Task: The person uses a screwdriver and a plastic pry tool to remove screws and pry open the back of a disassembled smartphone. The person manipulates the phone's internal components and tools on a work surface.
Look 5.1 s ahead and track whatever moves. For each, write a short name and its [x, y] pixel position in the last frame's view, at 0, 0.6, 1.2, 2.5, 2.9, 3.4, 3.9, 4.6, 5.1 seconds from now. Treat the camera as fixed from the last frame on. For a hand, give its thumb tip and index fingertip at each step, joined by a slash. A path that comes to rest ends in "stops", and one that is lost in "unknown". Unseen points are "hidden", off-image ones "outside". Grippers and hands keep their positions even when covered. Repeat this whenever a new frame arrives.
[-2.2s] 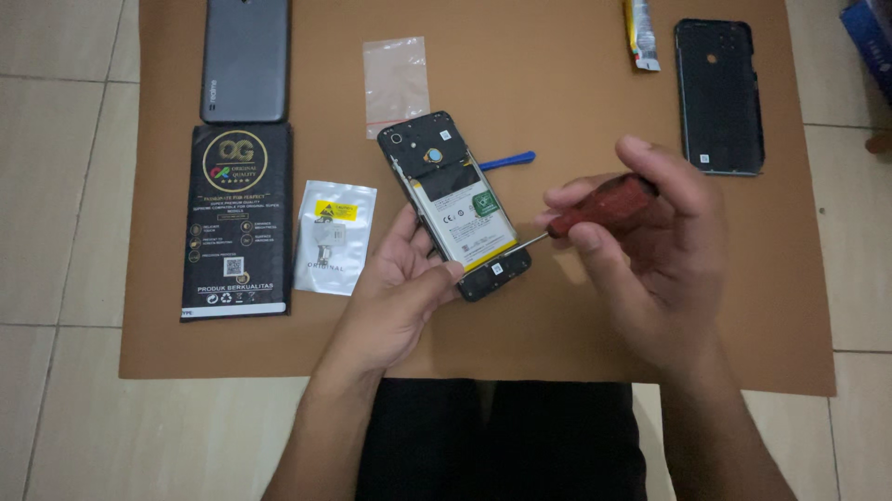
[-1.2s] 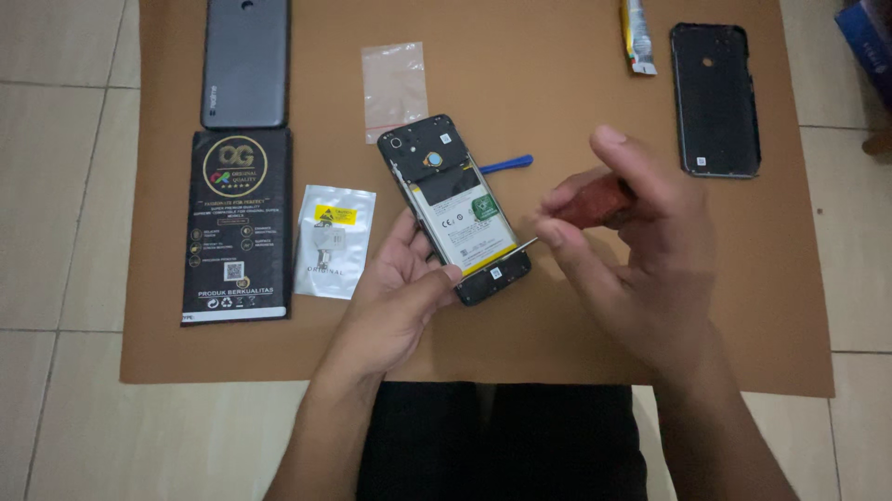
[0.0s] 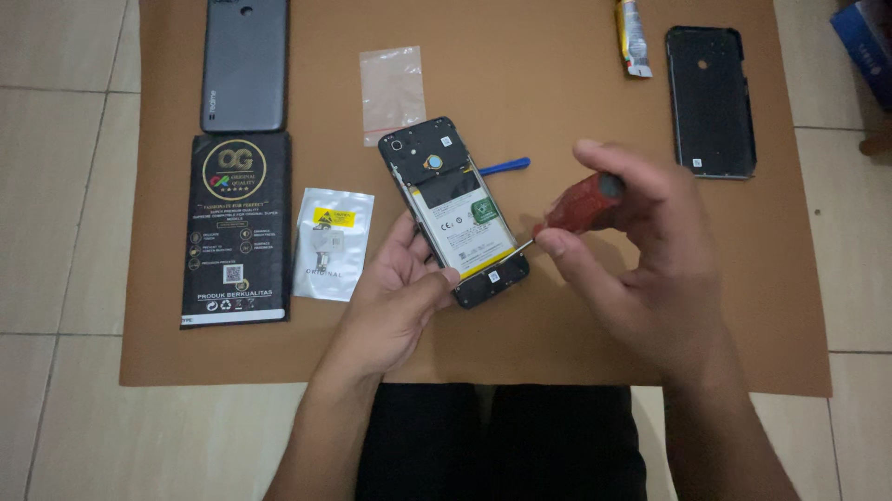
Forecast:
red-handled screwdriver: [564, 218] [565, 215] [586, 219] [631, 193] [628, 193] [631, 194] [612, 201] [600, 205] [601, 207]
right hand: [546, 234]/[587, 143] [564, 231]/[598, 142] [546, 237]/[620, 136] [617, 200]/[691, 119] [617, 200]/[686, 120] [619, 196]/[693, 119] [599, 211]/[662, 114] [605, 211]/[642, 126] [612, 217]/[644, 130]

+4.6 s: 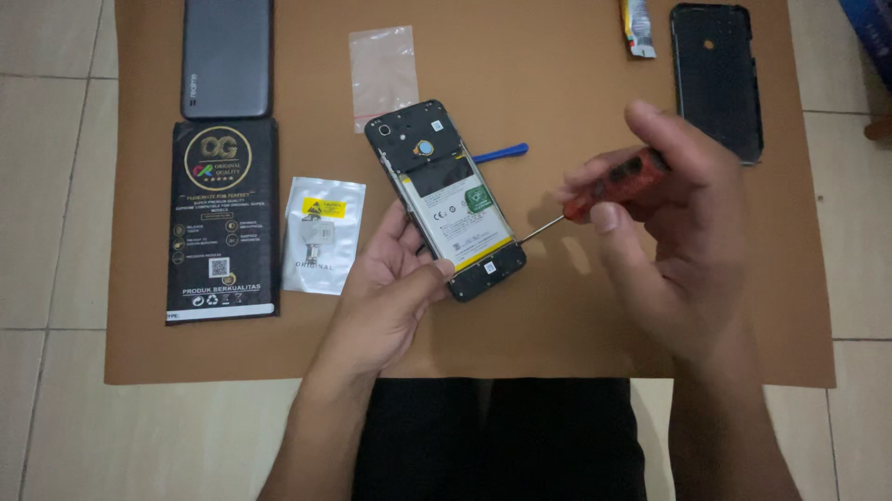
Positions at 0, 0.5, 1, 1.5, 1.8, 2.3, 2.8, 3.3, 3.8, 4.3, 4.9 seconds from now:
red-handled screwdriver: [598, 195] [598, 197] [612, 191] [605, 196] [609, 192] [610, 187] [614, 194] [610, 196] [635, 189] [650, 204] [637, 206]
right hand: [603, 201]/[643, 111] [610, 207]/[645, 115] [599, 200]/[655, 135] [618, 202]/[656, 122] [594, 197]/[654, 123] [607, 192]/[670, 123] [589, 200]/[664, 115] [588, 203]/[655, 121] [634, 204]/[715, 129] [661, 208]/[738, 152] [646, 209]/[718, 154]

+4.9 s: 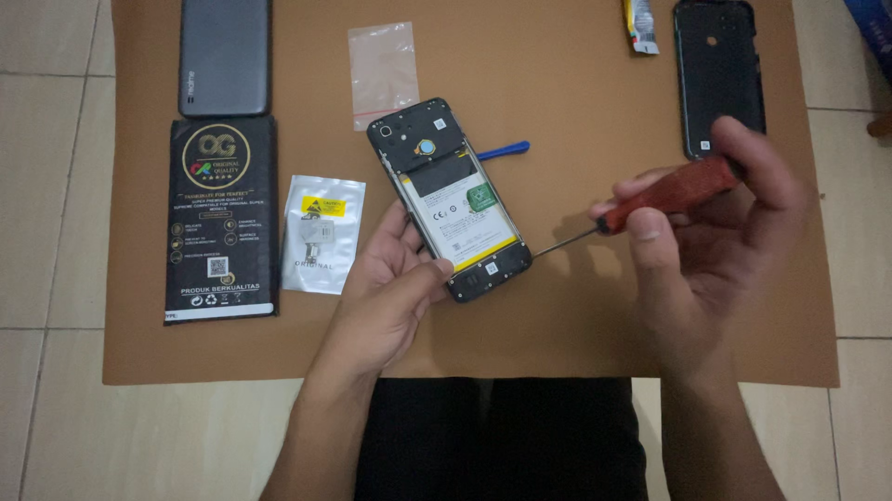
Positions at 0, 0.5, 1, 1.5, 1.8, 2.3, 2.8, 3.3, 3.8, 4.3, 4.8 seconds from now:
red-handled screwdriver: [640, 205] [607, 216] [614, 216] [605, 218] [598, 213] [617, 213] [641, 212] [637, 214] [628, 214] [618, 214] [606, 222]
right hand: [649, 207]/[722, 152] [614, 224]/[658, 141] [587, 218]/[670, 146] [585, 221]/[647, 146] [605, 220]/[659, 146] [644, 217]/[681, 142] [672, 211]/[724, 151] [668, 215]/[721, 155] [661, 218]/[706, 150] [609, 213]/[685, 156] [610, 227]/[660, 158]

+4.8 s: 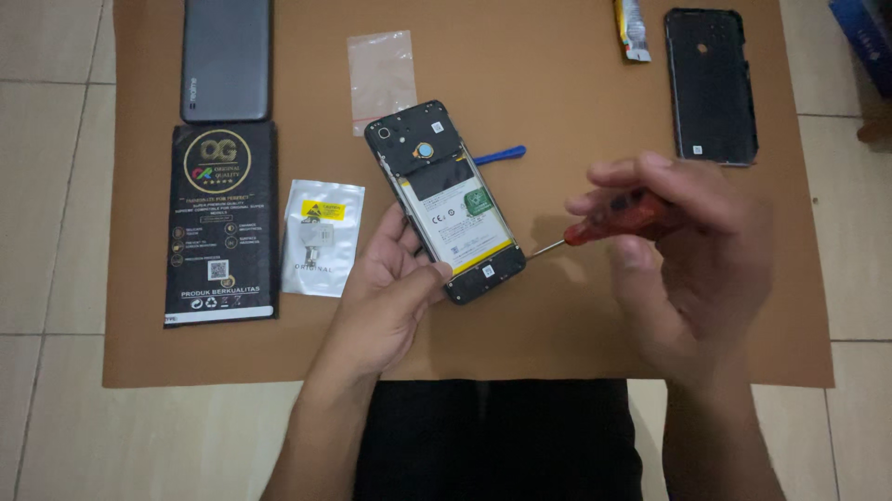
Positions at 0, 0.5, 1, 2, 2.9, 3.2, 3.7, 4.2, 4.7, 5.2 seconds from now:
red-handled screwdriver: [601, 224] [598, 222] [594, 216] [591, 210] [654, 224] [637, 222] [615, 226] [583, 237] [569, 245] [568, 250]
right hand: [605, 229]/[651, 162] [604, 228]/[647, 156] [598, 230]/[639, 156] [592, 225]/[646, 148] [654, 222]/[746, 174] [626, 221]/[713, 174] [602, 229]/[685, 167] [561, 253]/[609, 168] [560, 250]/[587, 185] [578, 259]/[578, 192]

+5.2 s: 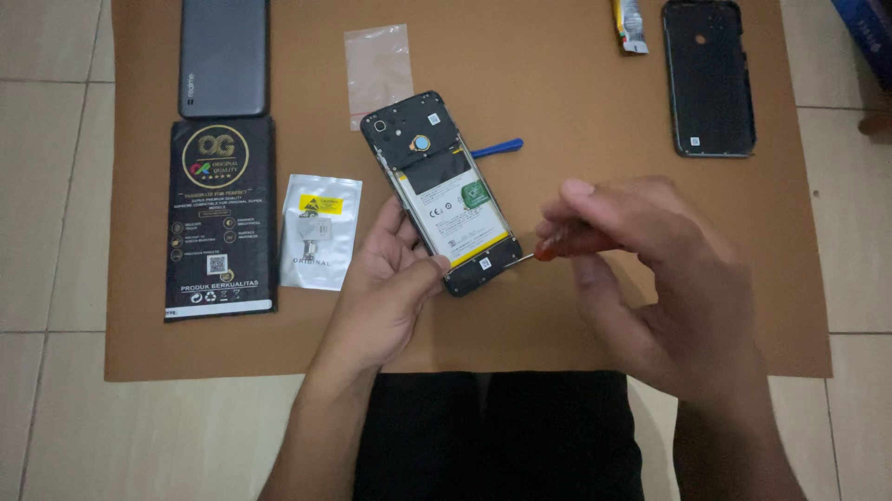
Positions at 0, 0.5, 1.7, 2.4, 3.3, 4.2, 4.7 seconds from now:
red-handled screwdriver: [563, 244] [574, 233] [589, 234] [578, 237] [571, 238] [567, 240] [566, 247]
right hand: [574, 253]/[572, 185] [549, 245]/[600, 171] [585, 240]/[639, 166] [569, 241]/[621, 172] [559, 243]/[613, 176] [557, 246]/[612, 179] [555, 255]/[597, 186]

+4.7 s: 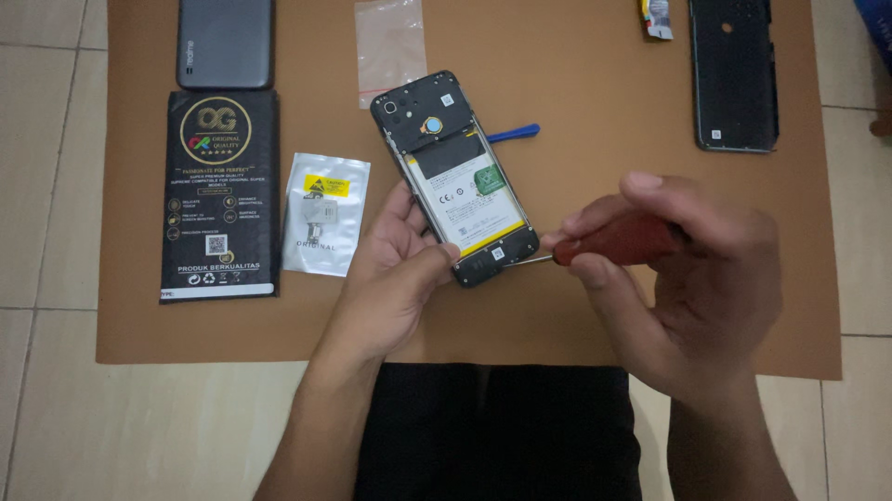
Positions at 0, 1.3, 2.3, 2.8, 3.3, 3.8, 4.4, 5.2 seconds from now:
red-handled screwdriver: [595, 244] [596, 245] [570, 253] [564, 253] [571, 244] [581, 246] [612, 236] [574, 247]
right hand: [580, 251]/[637, 180] [578, 249]/[638, 179] [545, 255]/[573, 179] [552, 263]/[575, 170] [532, 259]/[567, 152] [544, 259]/[595, 145] [576, 239]/[657, 139] [537, 259]/[605, 168]

